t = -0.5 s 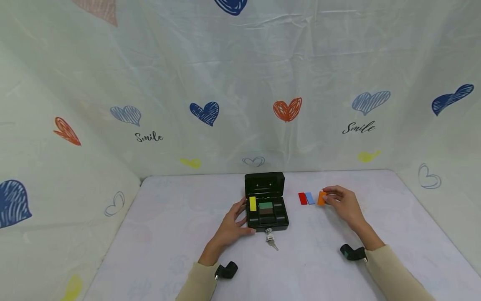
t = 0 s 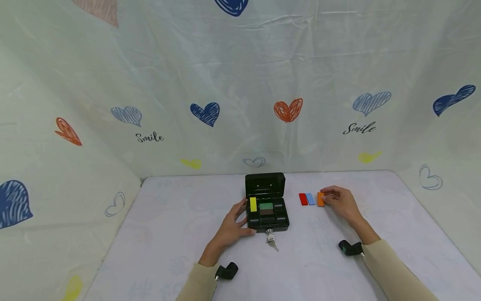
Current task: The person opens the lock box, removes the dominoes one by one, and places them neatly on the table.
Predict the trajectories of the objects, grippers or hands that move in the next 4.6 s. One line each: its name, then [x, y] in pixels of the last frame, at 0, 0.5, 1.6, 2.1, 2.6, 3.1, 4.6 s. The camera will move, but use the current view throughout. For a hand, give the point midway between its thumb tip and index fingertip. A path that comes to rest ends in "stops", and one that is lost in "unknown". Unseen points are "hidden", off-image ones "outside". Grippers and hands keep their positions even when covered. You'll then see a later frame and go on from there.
right hand: [322, 196] [320, 196] [320, 196] [312, 197] [297, 201] [283, 202] [255, 203]

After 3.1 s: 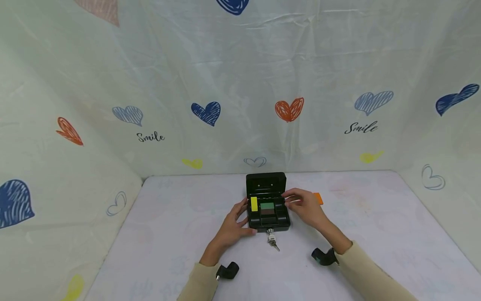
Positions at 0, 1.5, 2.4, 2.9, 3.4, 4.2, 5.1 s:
yellow domino: [254, 204] [254, 204] [254, 204] [253, 205] [253, 206] [257, 204] [287, 202]
right hand: [284, 202] [256, 203] [255, 204] [253, 204] [251, 205] [256, 205] [288, 201]

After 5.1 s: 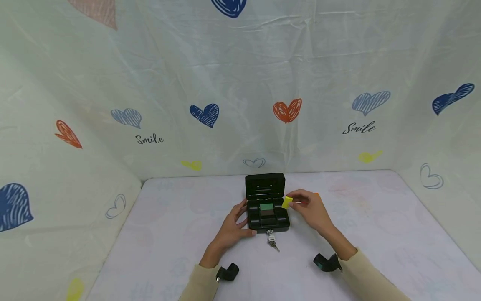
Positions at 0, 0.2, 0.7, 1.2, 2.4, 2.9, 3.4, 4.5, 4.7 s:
yellow domino: [286, 202] [295, 202] [314, 203] [327, 200] stops
right hand: [288, 202] [296, 201] [315, 201] [328, 199] stops

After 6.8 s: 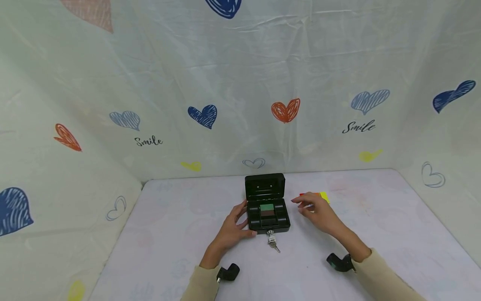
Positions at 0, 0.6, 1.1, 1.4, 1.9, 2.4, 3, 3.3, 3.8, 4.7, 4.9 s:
right hand: [295, 208] [280, 206] [270, 206] [266, 206] [265, 206] [265, 207] [263, 209] stops

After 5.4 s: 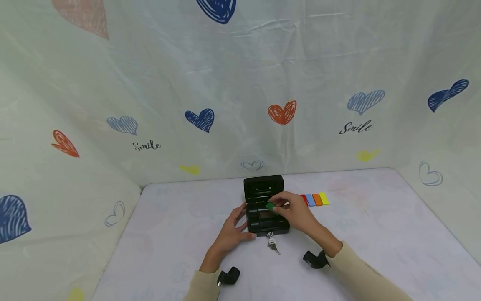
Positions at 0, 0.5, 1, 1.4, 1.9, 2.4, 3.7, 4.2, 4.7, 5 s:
green domino: [271, 206] [296, 209] [322, 209] [335, 205] [336, 202] [334, 199] stops
right hand: [270, 208] [296, 207] [322, 206] [336, 203] [338, 200] [336, 197] [334, 196] [329, 196] [309, 204] [294, 207]

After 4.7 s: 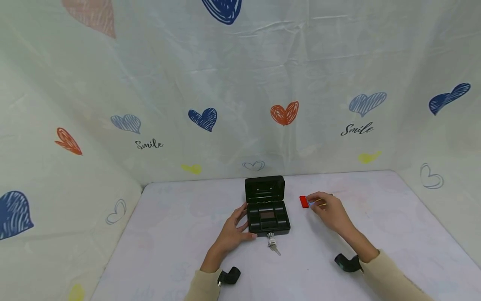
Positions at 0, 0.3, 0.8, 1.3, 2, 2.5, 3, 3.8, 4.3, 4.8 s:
brown domino: [267, 215] [267, 215] [267, 215] [267, 215] [267, 215] [266, 215] [265, 216] [266, 212] [268, 206] [277, 211]
right hand: [310, 205] [295, 208] [278, 208] [268, 209] [263, 212] [262, 214] [262, 216] [262, 214] [263, 210] [276, 209]

